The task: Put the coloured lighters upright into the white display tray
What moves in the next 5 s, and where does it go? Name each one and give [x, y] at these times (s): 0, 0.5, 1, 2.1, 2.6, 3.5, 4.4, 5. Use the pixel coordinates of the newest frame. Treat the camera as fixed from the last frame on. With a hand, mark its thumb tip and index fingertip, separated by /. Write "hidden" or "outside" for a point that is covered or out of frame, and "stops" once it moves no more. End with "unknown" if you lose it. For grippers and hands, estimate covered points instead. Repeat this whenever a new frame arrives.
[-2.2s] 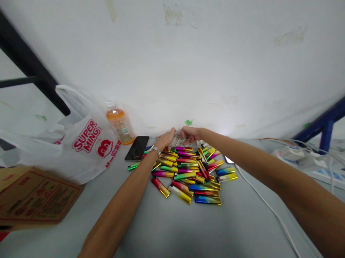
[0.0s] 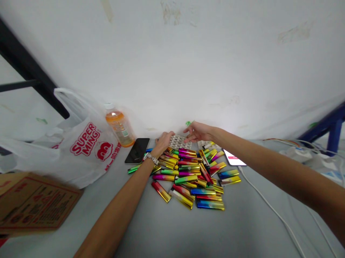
white display tray: [180, 142] [180, 141] [184, 143] [184, 136] [176, 134] [186, 143] stops
left hand: [171, 137]/[174, 136] [170, 134]/[174, 136] [176, 132]/[176, 138] [173, 129]/[173, 133] [165, 128]/[166, 132] [180, 138]/[180, 140] [197, 153]/[196, 151] [196, 153]/[195, 148]
right hand: [188, 135]/[183, 133] [189, 136]/[187, 135] [198, 145]/[193, 140] [210, 149]/[209, 147] [191, 150]/[192, 148] [196, 153]/[193, 150] [207, 153]/[200, 147] [206, 150]/[197, 146]

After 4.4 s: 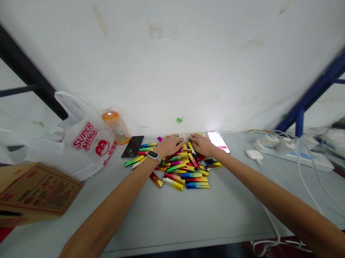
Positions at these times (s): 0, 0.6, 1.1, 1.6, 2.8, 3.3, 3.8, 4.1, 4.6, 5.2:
black and gold lighter: hidden [190, 139] [188, 136] [177, 149] [173, 159] [175, 157] [184, 152] [189, 137] [186, 132] [185, 132]
left hand: [184, 143]/[184, 142] [183, 143]/[183, 139] [178, 143]/[181, 140] [177, 142]/[184, 150] [168, 144]/[177, 166] [174, 145]/[178, 165] [178, 146]/[186, 154] [181, 154]/[181, 156] [184, 164]/[181, 163] [183, 161]/[180, 162]
right hand: [192, 142]/[188, 139] [193, 140]/[185, 138] [185, 138]/[180, 135] [179, 155]/[181, 148] [185, 155]/[184, 159] [184, 156]/[184, 161] [186, 152]/[188, 148] [190, 134]/[191, 131] [187, 127]/[186, 125] [182, 126]/[186, 128]

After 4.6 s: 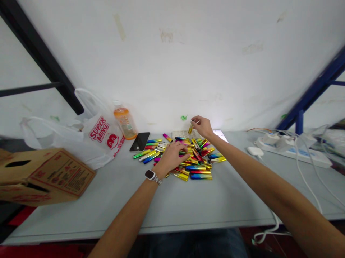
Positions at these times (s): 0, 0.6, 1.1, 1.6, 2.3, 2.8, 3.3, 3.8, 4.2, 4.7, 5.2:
green and gold lighter: hidden hidden hidden [182, 152] [180, 139] [190, 141] [202, 145] [203, 146] [203, 147] [202, 146] [198, 143]
left hand: [190, 155]/[187, 154] [189, 152]/[186, 153] [189, 160]/[186, 156] [190, 157]/[188, 154] [187, 140]/[182, 138] [191, 147]/[183, 149] [190, 148]/[188, 152] [191, 148]/[189, 153] [192, 156]/[190, 155] [191, 157]/[190, 153] [188, 158]/[190, 154]
right hand: [192, 123]/[191, 121] [188, 122]/[191, 123] [187, 123]/[189, 120] [188, 125]/[190, 124] [193, 127]/[190, 130] [190, 139]/[192, 141] [203, 133]/[197, 147] [201, 137]/[200, 149] [203, 135]/[200, 149] [201, 136]/[199, 148] [193, 138]/[195, 138]

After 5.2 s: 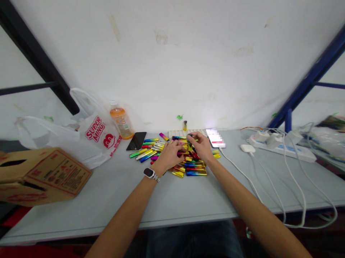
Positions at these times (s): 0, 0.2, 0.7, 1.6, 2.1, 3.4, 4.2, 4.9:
green and gold lighter: [191, 140] [190, 134] [185, 126] stops
magenta and gold lighter: hidden hidden [179, 149] [175, 138] [187, 136] [197, 142] [195, 143] [187, 128]
left hand: [183, 156]/[185, 152] [181, 156]/[185, 153] [183, 153]/[185, 151] [180, 138]/[174, 138] [185, 143]/[180, 146] [183, 144]/[182, 149] [180, 150]/[181, 147] [181, 150]/[179, 149]
right hand: [187, 136]/[189, 137] [190, 131]/[192, 128] [185, 124]/[183, 124] [187, 127]/[183, 123] [188, 132]/[187, 134] [198, 131]/[195, 146] [195, 133]/[192, 140] [187, 127]/[187, 126]

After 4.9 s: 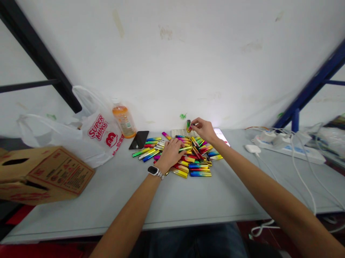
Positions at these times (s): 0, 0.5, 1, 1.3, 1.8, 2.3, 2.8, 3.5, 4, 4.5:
magenta and gold lighter: [191, 128] [189, 127] [186, 126] stops
green and gold lighter: hidden hidden [181, 146] [181, 146] [180, 145] [180, 140] [190, 142] [199, 142] [200, 143] [193, 139]
left hand: [185, 150]/[183, 148] [187, 147]/[186, 146] [187, 146]/[186, 146] [186, 146]/[185, 145] [186, 145]/[185, 144] [187, 141]/[182, 138] [194, 145]/[194, 135] [188, 148]/[187, 147] [188, 152]/[187, 148] [187, 151]/[187, 149]
right hand: [191, 126]/[191, 125] [190, 125]/[188, 124] [188, 123]/[184, 123] [184, 123]/[182, 124] [185, 124]/[182, 122] [185, 127]/[183, 132] [190, 133]/[191, 149] [200, 131]/[200, 148] [199, 134]/[200, 147] [193, 135]/[193, 135]

